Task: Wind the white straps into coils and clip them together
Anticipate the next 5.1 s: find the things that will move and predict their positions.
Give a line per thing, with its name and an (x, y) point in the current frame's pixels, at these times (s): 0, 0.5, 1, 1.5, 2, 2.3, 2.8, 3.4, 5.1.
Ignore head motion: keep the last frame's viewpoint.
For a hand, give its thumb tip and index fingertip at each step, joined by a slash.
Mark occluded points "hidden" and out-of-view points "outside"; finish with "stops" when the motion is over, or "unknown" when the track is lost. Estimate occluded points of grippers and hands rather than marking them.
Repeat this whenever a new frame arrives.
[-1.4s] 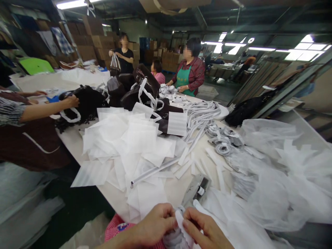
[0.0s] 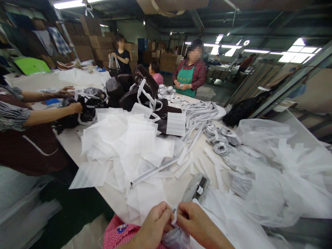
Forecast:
coiled white strap with metal clips: (175, 234) (174, 237) (175, 235) (178, 235) (177, 230) (171, 231) (173, 224) (194, 219) hidden
left hand: (173, 213)/(171, 219) (173, 224)/(170, 218) (178, 215)/(169, 213) (177, 215)/(172, 215) (185, 211)/(178, 206) (177, 211)/(174, 207) (179, 199)/(175, 195) (184, 200)/(187, 188) unknown
right hand: (178, 216)/(183, 224) (178, 223)/(176, 220) (184, 224)/(173, 217) (178, 220)/(180, 230) (181, 212)/(186, 219) (178, 223)/(185, 232) (185, 245)/(178, 220) (197, 222)/(193, 207) unknown

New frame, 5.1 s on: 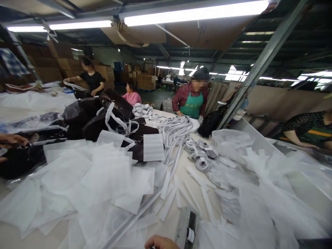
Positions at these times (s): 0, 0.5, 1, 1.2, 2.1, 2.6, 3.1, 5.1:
coiled white strap with metal clips: hidden hidden (141, 234) (143, 242) outside outside outside outside
white foam wrapping strip: (165, 185) (165, 185) (169, 186) (174, 202) outside outside outside hidden

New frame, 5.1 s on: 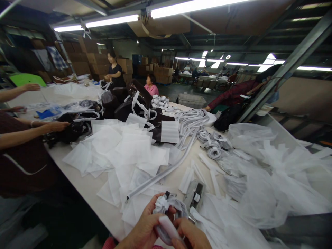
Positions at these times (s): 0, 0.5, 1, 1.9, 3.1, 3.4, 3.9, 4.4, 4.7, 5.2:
coiled white strap with metal clips: (171, 216) (166, 226) (166, 220) (165, 223) (165, 214) (163, 211) (161, 204) (158, 205) (155, 205) (159, 211)
white foam wrapping strip: hidden hidden hidden (166, 224) hidden hidden hidden hidden (163, 215) (162, 223)
left hand: (166, 219)/(165, 195) (162, 227)/(166, 205) (160, 220)/(165, 201) (161, 215)/(165, 203) (162, 204)/(164, 193) (159, 207)/(163, 191) (155, 199)/(157, 186) (153, 196)/(157, 189) (149, 194)/(153, 195) (150, 196)/(158, 195)

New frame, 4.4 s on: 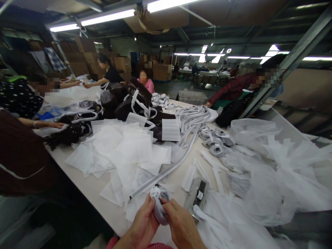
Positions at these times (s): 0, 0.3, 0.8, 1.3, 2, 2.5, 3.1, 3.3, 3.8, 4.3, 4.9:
coiled white strap with metal clips: (160, 205) (158, 204) (162, 211) (157, 213) (155, 218) (152, 222) (154, 216) (153, 214) (154, 220) (154, 216) (156, 210)
white foam wrapping strip: hidden (167, 214) (165, 223) (159, 222) (158, 225) hidden hidden hidden hidden (173, 222) (176, 215)
left hand: (155, 196)/(159, 189) (151, 194)/(155, 195) (152, 196)/(160, 195) (149, 197)/(156, 200) (148, 200)/(155, 202) unknown
right hand: (169, 213)/(161, 208) (173, 220)/(166, 210) (172, 222)/(167, 221) (168, 223)/(160, 221) (165, 231)/(160, 226) (160, 231)/(158, 233) (162, 235)/(158, 230) (160, 231)/(154, 223) (165, 224)/(164, 226) (171, 221)/(177, 204) (169, 223)/(176, 202)

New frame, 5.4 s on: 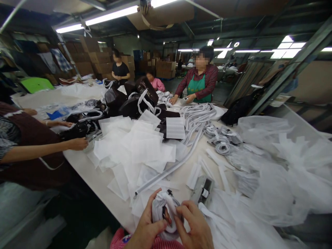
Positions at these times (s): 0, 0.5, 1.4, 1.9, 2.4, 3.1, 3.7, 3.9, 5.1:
coiled white strap with metal clips: (167, 215) (170, 224) (172, 228) (172, 221) (171, 214) (181, 226) (178, 230) (180, 232) (185, 215)
white foam wrapping strip: (175, 213) (174, 215) (175, 226) hidden hidden hidden hidden hidden hidden
left hand: (167, 225)/(159, 191) (167, 234)/(164, 198) (169, 238)/(176, 211) unknown
right hand: (176, 216)/(174, 217) (175, 223)/(178, 223) (184, 227)/(175, 224) unknown

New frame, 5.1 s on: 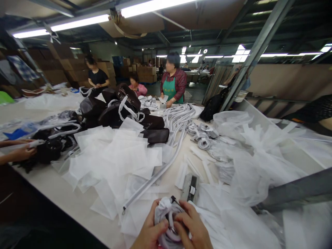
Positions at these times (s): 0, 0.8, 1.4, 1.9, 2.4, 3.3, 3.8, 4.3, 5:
coiled white strap with metal clips: (171, 221) (170, 232) (164, 207) (169, 177) (171, 179) (170, 180) (169, 184) (173, 204) (176, 210)
left hand: (168, 223)/(167, 204) (170, 235)/(173, 217) (163, 202)/(166, 194) (165, 167)/(170, 171) (167, 180)/(168, 171) (166, 182)/(166, 171) (165, 175)/(167, 175) (174, 203)/(172, 190) (173, 211)/(173, 198)
right hand: (178, 223)/(174, 223) (176, 234)/(173, 238) (168, 204)/(166, 208) (173, 179)/(171, 180) (172, 179)/(170, 179) (174, 180)/(174, 177) (173, 181)/(172, 175) (179, 195)/(177, 187) (179, 202)/(179, 192)

